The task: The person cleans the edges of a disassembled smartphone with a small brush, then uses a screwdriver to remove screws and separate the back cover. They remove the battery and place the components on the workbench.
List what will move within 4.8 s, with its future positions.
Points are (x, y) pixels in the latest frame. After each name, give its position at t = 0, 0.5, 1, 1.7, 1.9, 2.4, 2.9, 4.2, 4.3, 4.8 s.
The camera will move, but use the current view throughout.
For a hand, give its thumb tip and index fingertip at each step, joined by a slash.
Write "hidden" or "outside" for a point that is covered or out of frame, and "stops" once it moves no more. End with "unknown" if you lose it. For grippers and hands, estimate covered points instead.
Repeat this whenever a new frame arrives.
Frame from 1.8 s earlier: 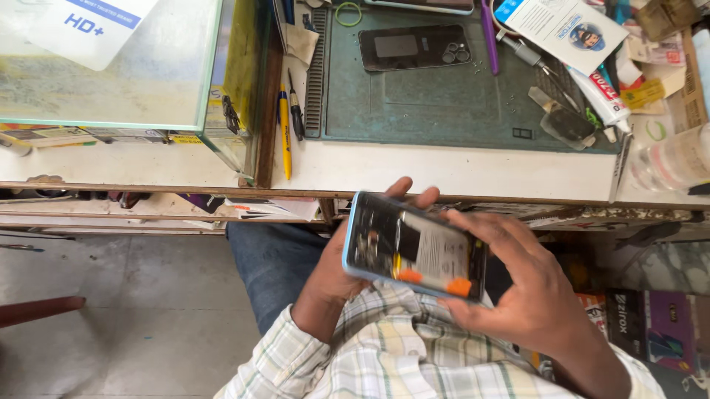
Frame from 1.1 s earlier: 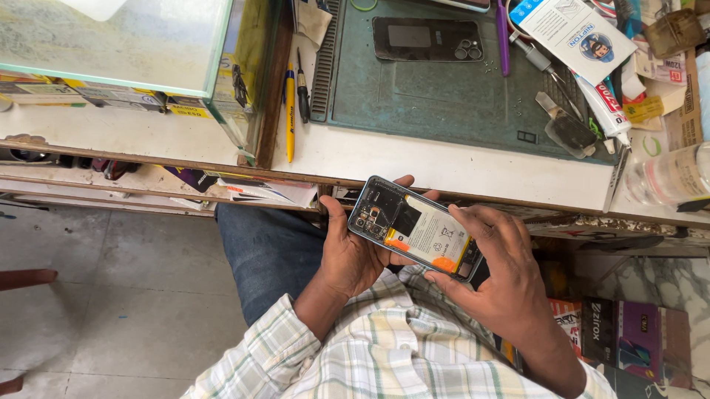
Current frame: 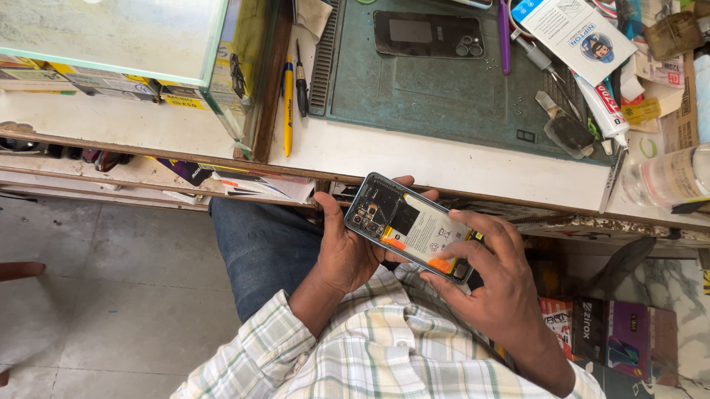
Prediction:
opened smartphone body: (413, 228) (418, 229) (430, 249) (422, 260) (421, 262) (424, 259) (426, 260) (431, 259) stops
blue-edged phone back frame: (413, 228) (418, 229) (430, 249) (422, 260) (421, 262) (424, 259) (426, 260) (431, 259) stops
white phone battery with orange tabs: (427, 234) (432, 237) (445, 261) (436, 271) (433, 274) (437, 273) (439, 275) (443, 275) stops
grey precision screwdriver: (537, 57) (537, 57) (537, 57) (592, 31) (492, 153) (436, 200) (429, 208) (434, 200) (429, 204) (434, 200)
left hand: (319, 191)/(410, 180) (389, 206)/(413, 182) (421, 242)/(426, 197) (414, 251)/(422, 208) (414, 253)/(425, 216) (414, 252)/(417, 241) (415, 252)/(420, 240) (419, 253)/(421, 240) (420, 253)/(423, 237) (420, 254)/(423, 244)
right hand: (428, 283)/(445, 254) (459, 263)/(486, 229) (595, 76)/(597, 67) (587, 57)/(596, 37) (470, 172)/(500, 137) (431, 207)/(453, 164) (417, 222)/(438, 180) (437, 210)/(443, 173) (443, 205)/(435, 174) (448, 207)/(440, 172)

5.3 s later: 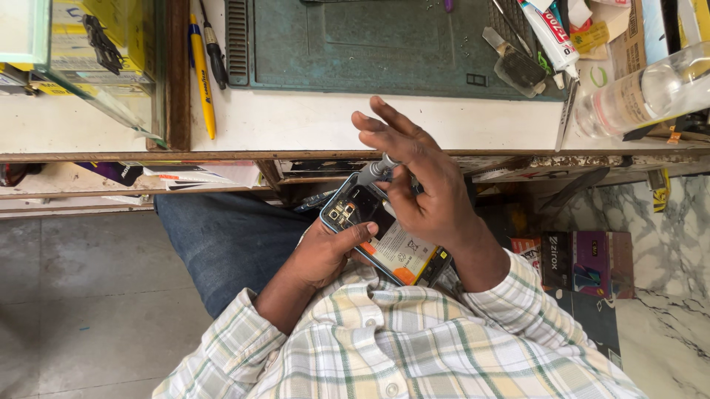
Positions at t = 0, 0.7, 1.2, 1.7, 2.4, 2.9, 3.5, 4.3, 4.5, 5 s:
opened smartphone body: (385, 229) (384, 228) (386, 225) (383, 226) (364, 98) (366, 29) (367, 38) (364, 116) (359, 152) (373, 171)
blue-edged phone back frame: (385, 229) (384, 228) (386, 225) (383, 226) (364, 98) (366, 29) (367, 38) (364, 116) (359, 152) (373, 171)
white phone battery with orange tabs: (402, 245) (401, 244) (401, 242) (399, 236) (391, 105) (388, 37) (390, 47) (389, 124) (382, 158) (392, 176)
grey precision screwdriver: (377, 171) (379, 167) (388, 162) (440, 135) outside outside outside (520, 12) (489, 23) (489, 23)
left hand: (373, 229)/(375, 218) (373, 225)/(374, 207) (374, 222)/(376, 204) (373, 221)/(381, 178) (345, 94)/(335, 30) (353, 22)/outside (355, 31)/outside (346, 110)/(335, 45) (342, 145)/(330, 79) (358, 173)/(343, 103)
right hand: (387, 171)/(365, 134) (361, 192)/(374, 127) (378, 175)/(396, 113) (423, 143)/(453, 87) outside outside outside (505, 14)/(526, 3) (497, 21)/(517, 6) (412, 227)/(423, 214)

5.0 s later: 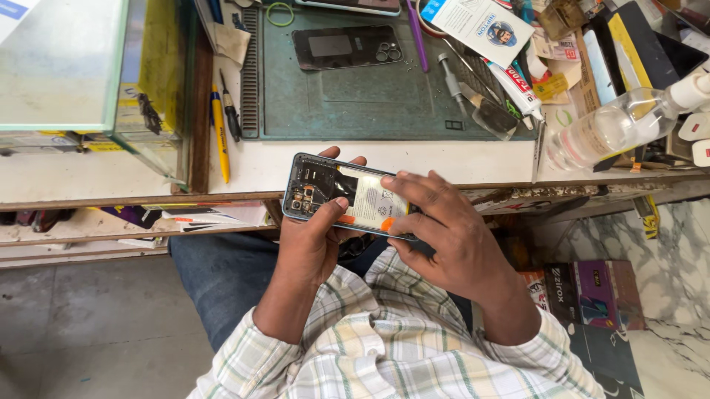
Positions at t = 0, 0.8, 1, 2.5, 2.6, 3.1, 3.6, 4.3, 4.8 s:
opened smartphone body: (357, 199) (354, 204) (354, 202) (346, 210) (347, 211) (355, 217) stops
blue-edged phone back frame: (357, 199) (354, 204) (354, 202) (346, 210) (347, 211) (355, 215) stops
white phone battery with orange tabs: (373, 203) (370, 207) (370, 206) (361, 214) (361, 215) hidden hidden hidden hidden
left hand: (345, 201)/(333, 149) (337, 200)/(334, 158) (290, 185)/(338, 159) (239, 197)/(331, 162) (247, 193)/(331, 161) (277, 211)/(331, 200) (279, 208)/(340, 203) (275, 209)/(335, 196) (273, 208)/(336, 198)
right hand: (391, 244)/(398, 231) (388, 250)/(395, 238) (390, 247)/(399, 235) (378, 259)/(391, 241) (375, 259)/(389, 235) (329, 230)/(336, 221) (333, 236)/(342, 224) (331, 233)/(339, 223) (327, 233)/(337, 222)

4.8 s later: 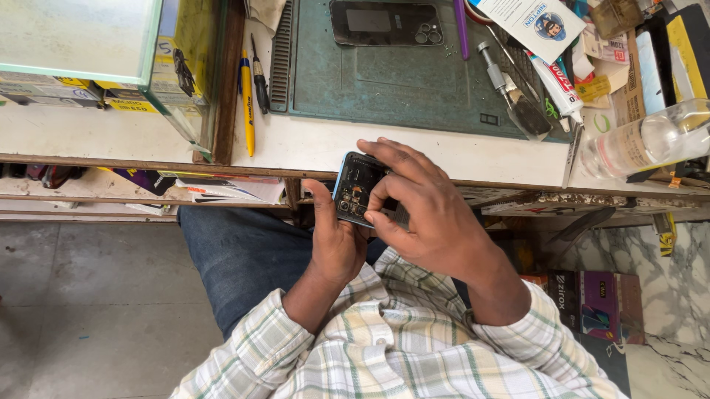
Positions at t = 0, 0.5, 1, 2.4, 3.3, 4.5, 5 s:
opened smartphone body: (397, 203) (388, 203) (390, 206) (394, 211) (395, 207) (374, 205) (392, 195)
blue-edged phone back frame: (397, 201) (388, 196) (449, 146) (454, 134) (445, 125) (359, 33) (359, 33)
white phone battery with orange tabs: hidden (406, 203) (405, 211) (407, 217) (407, 215) (386, 211) (403, 203)
left hand: (308, 186)/(373, 183) (285, 184)/(367, 151) (284, 184)/(373, 156) (307, 169)/(382, 155) (306, 168)/(383, 153) (282, 172)/(358, 152) (328, 169)/(378, 149)
right hand: (369, 219)/(381, 209) (397, 240)/(411, 224) (452, 201)/(468, 184) (453, 173)/(467, 164) (444, 164)/(459, 156) (403, 106)/(417, 82) (425, 219)/(437, 182)

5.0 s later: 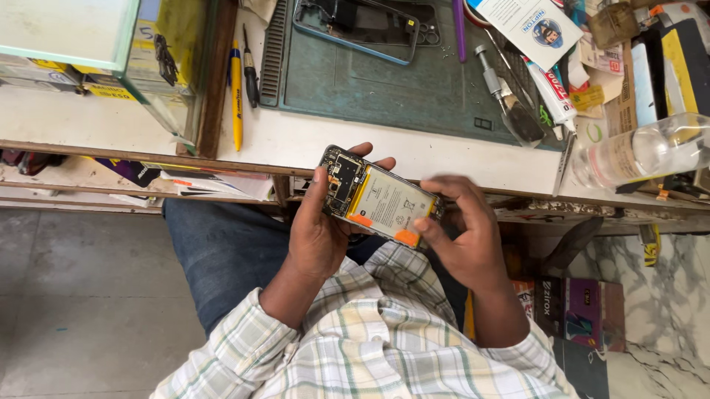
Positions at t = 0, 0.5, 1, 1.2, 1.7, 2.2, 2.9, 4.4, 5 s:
opened smartphone body: (379, 197) (376, 211) (370, 215) (374, 213) (371, 213) (381, 221) (376, 220) (383, 175) (431, 175)
white phone battery with orange tabs: (390, 206) (384, 220) (372, 220) (374, 214) (381, 216) (432, 177) (400, 63) (413, 37) (413, 37)
left hand: (313, 167)/(367, 149) (311, 182)/(360, 164) (307, 186)/(357, 170) (314, 183)/(360, 168) (328, 185)/(362, 167) (328, 187)/(372, 173) (299, 185)/(363, 172) (373, 172)/(373, 148) (434, 160)/(434, 127)
right hand: (412, 223)/(426, 186) (385, 257)/(403, 244) (358, 256)/(366, 230) (363, 247)/(378, 233) (378, 234)/(392, 225) (456, 135)/(468, 135) (406, 44)/(416, 44) (431, 214)/(416, 224) (446, 196)/(451, 208)

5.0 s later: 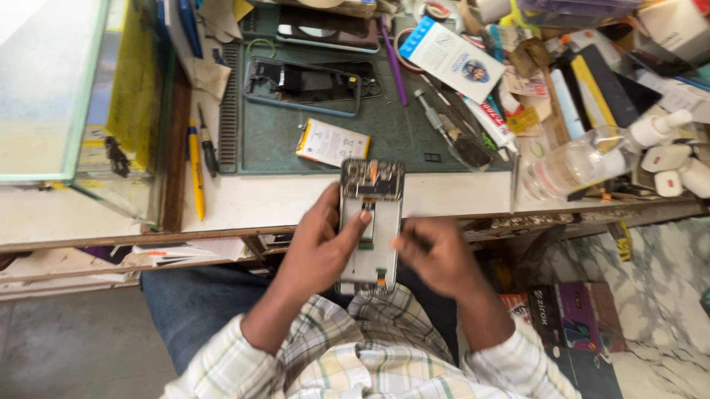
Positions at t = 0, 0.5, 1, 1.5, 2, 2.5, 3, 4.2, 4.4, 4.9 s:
opened smartphone body: (369, 227) (342, 158) (352, 159) (354, 167) (354, 174) (357, 178) stops
left hand: (368, 214)/(366, 184) (343, 141)/(340, 112) (353, 146)/(350, 121) (355, 155)/(351, 130) (354, 160)/(348, 138) (358, 165)/(355, 143) (359, 171)/(355, 140) (361, 167)/(358, 140) (359, 170)/(356, 143) (358, 170)/(354, 147)
right hand: (389, 242)/(400, 250) (388, 154)/(380, 165) (380, 153)/(385, 167) (388, 148)/(385, 173) (399, 146)/(385, 172) (391, 150)/(382, 170) (395, 159)/(383, 165) (397, 158)/(386, 172) stops

